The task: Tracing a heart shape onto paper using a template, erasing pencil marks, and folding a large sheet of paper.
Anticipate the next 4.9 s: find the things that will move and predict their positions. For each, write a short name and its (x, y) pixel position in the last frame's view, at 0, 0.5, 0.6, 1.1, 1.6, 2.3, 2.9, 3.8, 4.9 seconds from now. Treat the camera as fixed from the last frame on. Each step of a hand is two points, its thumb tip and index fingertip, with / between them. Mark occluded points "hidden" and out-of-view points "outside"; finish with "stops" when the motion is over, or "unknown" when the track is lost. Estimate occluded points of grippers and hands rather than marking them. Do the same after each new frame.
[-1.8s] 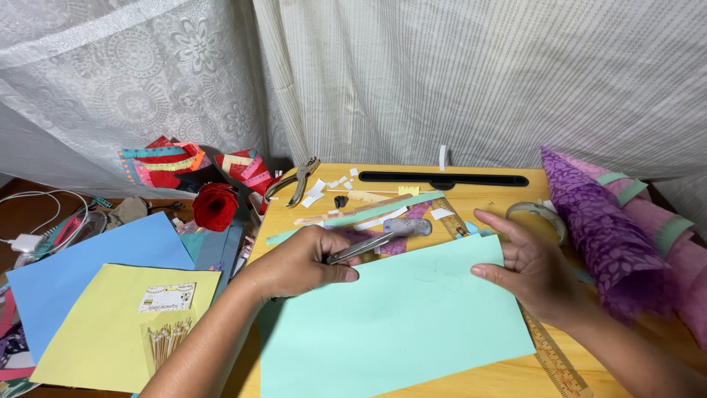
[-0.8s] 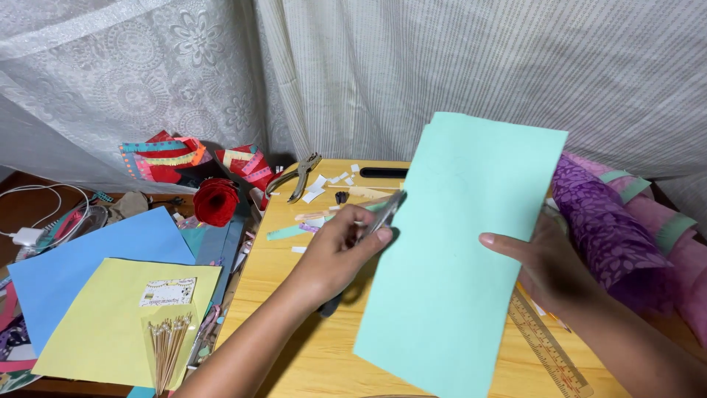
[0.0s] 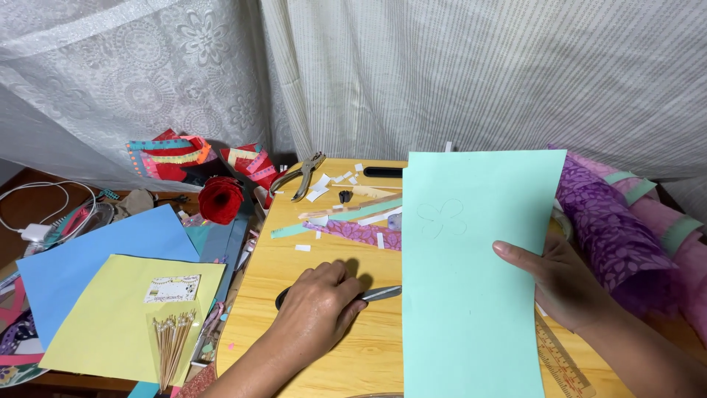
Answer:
mint green paper sheet: (473, 271) (460, 263) (462, 249) (483, 127) (478, 102) (447, 277) (450, 258) (446, 253) (495, 251)
black-handled scissors: (340, 298) (323, 307) stops
left hand: (360, 301)/(357, 288) (418, 227)/(423, 180) (422, 205)/(428, 162) (438, 110)/(413, 13) (434, 89)/(427, 89) (409, 345)/(408, 325) (403, 302)/(400, 275) (413, 320)/(412, 305) (483, 192)/(496, 153)
right hand: (495, 247)/(474, 229) (486, 236)/(516, 156) (492, 218)/(498, 169) (541, 103)/(688, 6) (553, 78)/(582, 56) (501, 357)/(496, 344) (489, 298)/(479, 262) (466, 333)/(449, 317) (548, 199)/(540, 169)

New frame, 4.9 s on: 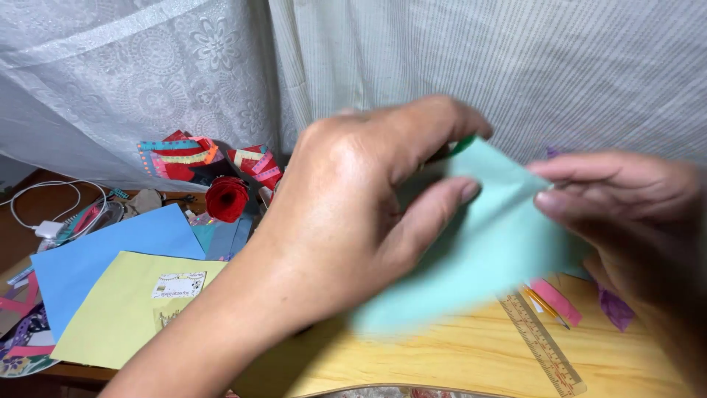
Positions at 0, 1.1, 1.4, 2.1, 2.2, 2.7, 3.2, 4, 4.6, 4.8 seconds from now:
mint green paper sheet: (486, 243) (451, 346) (456, 352) (452, 357) (451, 355) (443, 365) (434, 366) (438, 363) (440, 359) (430, 340)
left hand: (470, 184)/(480, 147) (428, 315)/(422, 302) (430, 325)/(425, 311) (429, 329)/(422, 322) (430, 330)/(423, 320) (430, 335)/(426, 324) (426, 335)/(419, 327) (419, 331)/(410, 327) (415, 328)/(409, 317) (400, 315)/(393, 303)
right hand: (540, 197)/(534, 168) (465, 324)/(452, 287) (472, 338)/(453, 297) (473, 341)/(449, 298) (472, 339)/(448, 299) (459, 352)/(449, 329) (455, 351)/(462, 346) (468, 357)/(453, 317) (469, 352)/(455, 315) (469, 318)/(460, 289)

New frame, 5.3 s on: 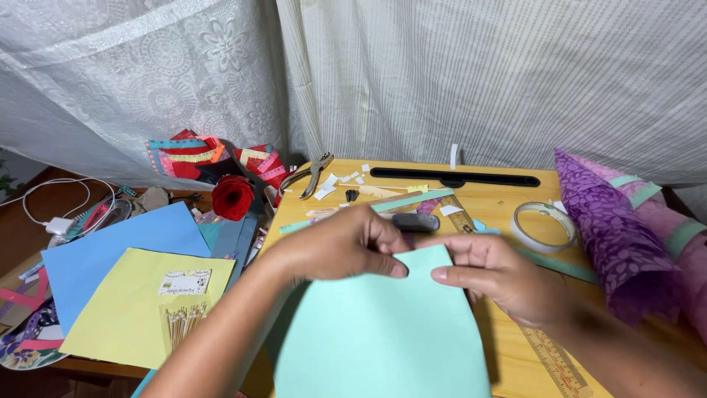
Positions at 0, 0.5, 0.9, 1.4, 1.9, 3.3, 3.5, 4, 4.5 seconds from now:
mint green paper sheet: (381, 332) (437, 152) (419, 151) (413, 105) (402, 177) (403, 156) (451, 116) (498, 141) (489, 155)
left hand: (406, 276)/(406, 275) (389, 161)/(314, 103) (368, 137)/(340, 88) (386, 158)/(379, 127) (381, 190)/(382, 171) (401, 205)/(398, 178) (403, 197)/(361, 152) (398, 196)/(387, 180) (400, 191)/(382, 180)
right hand: (431, 274)/(406, 248) (491, 179)/(518, 162) (491, 135)/(498, 157) (487, 132)/(471, 141) (455, 168)/(436, 162) (425, 193)/(413, 186) (444, 169)/(440, 160) (444, 180)/(460, 188) (429, 194)/(432, 202)

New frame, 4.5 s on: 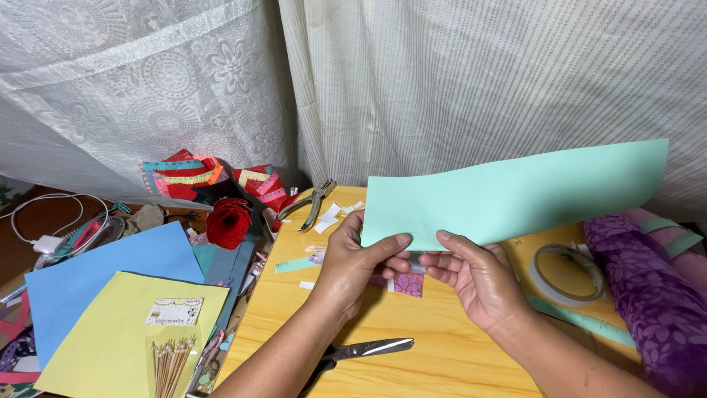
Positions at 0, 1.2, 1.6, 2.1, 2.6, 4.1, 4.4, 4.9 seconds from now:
mint green paper sheet: (508, 199) (519, 206) (517, 207) (521, 209) (527, 210) (512, 208) (528, 203) (523, 184)
right hand: (440, 236)/(443, 245) (444, 230)/(451, 236) (445, 230)/(452, 238) (444, 231)/(451, 235) (447, 233)/(452, 232) (435, 240)/(440, 244) (449, 241)/(449, 201) (461, 229)/(464, 197)

